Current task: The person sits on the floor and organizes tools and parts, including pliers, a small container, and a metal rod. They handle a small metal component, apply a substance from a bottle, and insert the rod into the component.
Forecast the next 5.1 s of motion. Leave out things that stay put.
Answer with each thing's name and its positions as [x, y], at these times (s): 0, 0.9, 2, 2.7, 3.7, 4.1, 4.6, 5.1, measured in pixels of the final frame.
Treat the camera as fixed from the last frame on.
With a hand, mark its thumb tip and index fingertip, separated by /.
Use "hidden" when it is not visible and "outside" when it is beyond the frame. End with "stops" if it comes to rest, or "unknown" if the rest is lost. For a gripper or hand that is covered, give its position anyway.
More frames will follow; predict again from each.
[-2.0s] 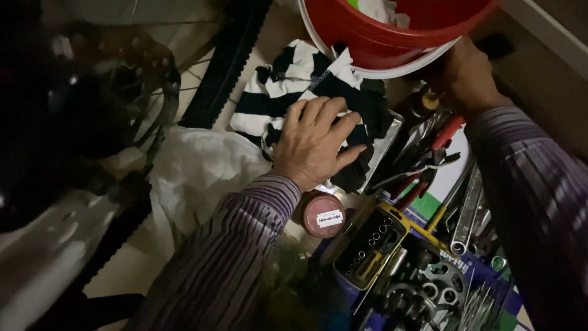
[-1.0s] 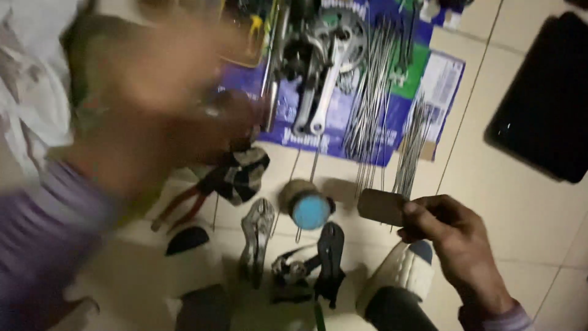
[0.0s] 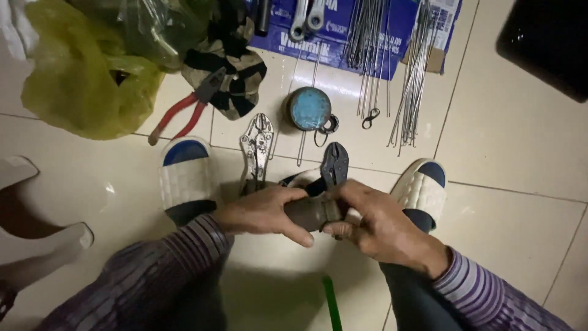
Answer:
small brown jar: [308, 214] [317, 185] [335, 183] [328, 195] [333, 193] [334, 193] [331, 193] [346, 193]
round brown jar cap: [334, 211] [373, 167] [356, 163] stops
left hand: [314, 247]/[312, 203] [323, 201]/[332, 163] [324, 198]/[335, 166] [314, 141]/[343, 163] [301, 133]/[343, 153] stops
right hand: [325, 230]/[329, 210] [379, 170]/[374, 158] [327, 204]/[335, 165] [328, 213]/[324, 178] [325, 206]/[327, 170] [324, 209]/[329, 174] [321, 205]/[325, 175] [335, 213]/[341, 174]

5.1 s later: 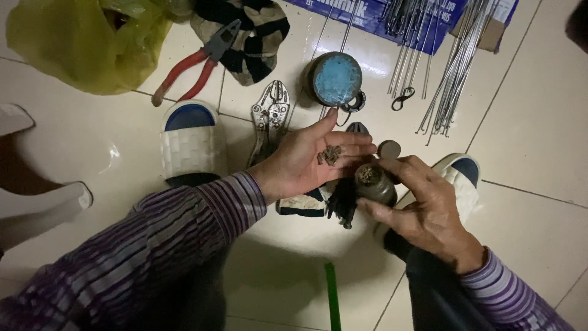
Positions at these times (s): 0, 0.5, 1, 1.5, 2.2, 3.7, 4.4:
small brown jar: [375, 185] [359, 178] [360, 177] [374, 179] [412, 148] [421, 144] [421, 144]
pile of small spoke nipples: [329, 155] [330, 156] [329, 153] [324, 154] [311, 160] [290, 149] hidden
left hand: [331, 106]/[372, 133] [333, 110]/[367, 137] [335, 109]/[368, 133] [326, 109]/[360, 131] [318, 129]/[329, 139] [299, 128]/[307, 141] [256, 55]/[265, 48]
right hand: [357, 205]/[373, 162] [347, 192]/[357, 156] [349, 201]/[357, 158] [362, 198]/[380, 158] [416, 161]/[444, 150] [313, 196]/[307, 186] [314, 202]/[307, 182]

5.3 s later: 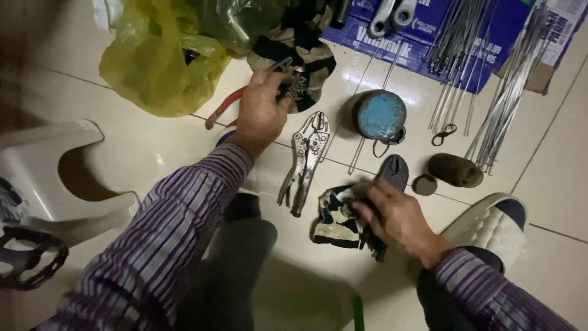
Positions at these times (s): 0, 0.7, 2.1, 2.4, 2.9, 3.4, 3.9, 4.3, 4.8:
thin metal bicycle spoke: [382, 88] [382, 88] [382, 88] [396, 95] [391, 86] [402, 111] hidden hidden hidden
left hand: [289, 100]/[289, 77] [292, 101]/[287, 93] [297, 123]/[295, 115] [307, 143]/[308, 137] [307, 144]/[313, 138] [315, 131]/[325, 125] [332, 128]/[345, 119] [337, 133]/[351, 125] [339, 140]/[352, 129]
right hand: [352, 207]/[355, 192] [356, 157]/[369, 158] [364, 136]/[381, 109] [381, 122]/[382, 120] [379, 122]/[383, 118] [400, 149]/[396, 150] [430, 219]/[419, 199] [433, 219]/[424, 203] [436, 216]/[433, 202]

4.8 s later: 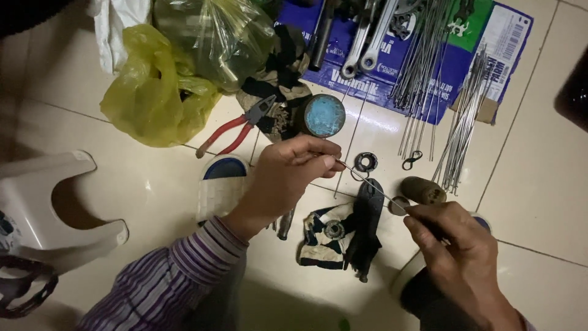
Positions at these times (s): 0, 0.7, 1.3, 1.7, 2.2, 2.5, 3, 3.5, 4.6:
thin metal bicycle spoke: [392, 202] [391, 205] [394, 204] [386, 215] [383, 214] [379, 223] [376, 225] [375, 217] [304, 176]
left hand: [327, 164]/[338, 154] [326, 169]/[333, 164] [326, 178]/[326, 186] [325, 174]/[322, 180] [322, 183]/[313, 198] [318, 187]/[317, 192] [315, 192]/[316, 194] [316, 188]/[320, 189] [284, 118]/[310, 118]
right hand: [412, 228]/[409, 216] [417, 228]/[407, 214] [427, 221]/[418, 211] [411, 236]/[399, 226] [411, 231]/[402, 225] [400, 240]/[388, 230] [395, 241]/[380, 234] [392, 240]/[389, 229] [320, 199]/[310, 193]

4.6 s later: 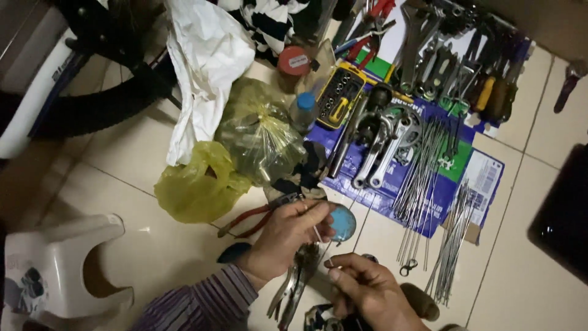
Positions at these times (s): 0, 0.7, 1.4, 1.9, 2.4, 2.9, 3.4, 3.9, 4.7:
thin metal bicycle spoke: [326, 253] [261, 199] hidden hidden hidden [262, 223] [300, 242] [335, 275] [378, 295]
plastic bottle with blue cap: [303, 112] [303, 112] [303, 112] [303, 112] [302, 110] [362, 163] [379, 212] [384, 226] [387, 224]
left hand: [322, 207]/[337, 209] [267, 204]/[285, 197] unknown
right hand: [334, 276]/[325, 270] [334, 182]/[329, 185] outside [308, 80]/[314, 63] [304, 119]/[305, 100] [368, 173]/[373, 154] [388, 224]/[392, 204] [386, 238]/[396, 211] [392, 315]/[370, 307]

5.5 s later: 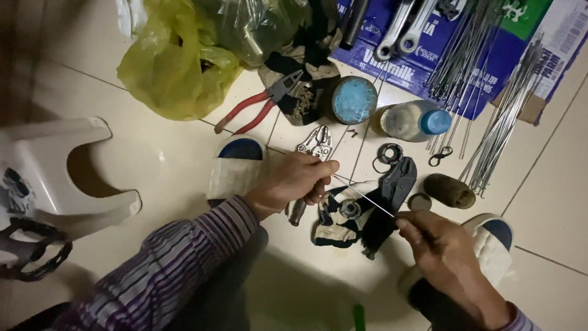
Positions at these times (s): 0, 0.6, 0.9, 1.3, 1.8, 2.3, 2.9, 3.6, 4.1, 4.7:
thin metal bicycle spoke: [386, 211] [393, 210] [394, 208] [396, 204] [406, 192] [404, 190] [403, 191] [400, 197] stops
left hand: [335, 167]/[324, 186] [300, 119]/[300, 113] [294, 118]/[290, 108] [292, 116]/[292, 111] [328, 151]/[337, 149] [339, 158]/[348, 157] [338, 165]/[342, 164] [336, 168]/[344, 163] [336, 166]/[340, 170] [342, 163]/[330, 188]
right hand: [402, 227]/[395, 222] [402, 227]/[402, 221] [403, 224]/[400, 219] [406, 221]/[400, 211] [418, 211]/[415, 198] [417, 210]/[414, 196] [417, 209]/[411, 194] [415, 214]/[406, 198] [413, 214]/[406, 197] [415, 209]/[412, 199]

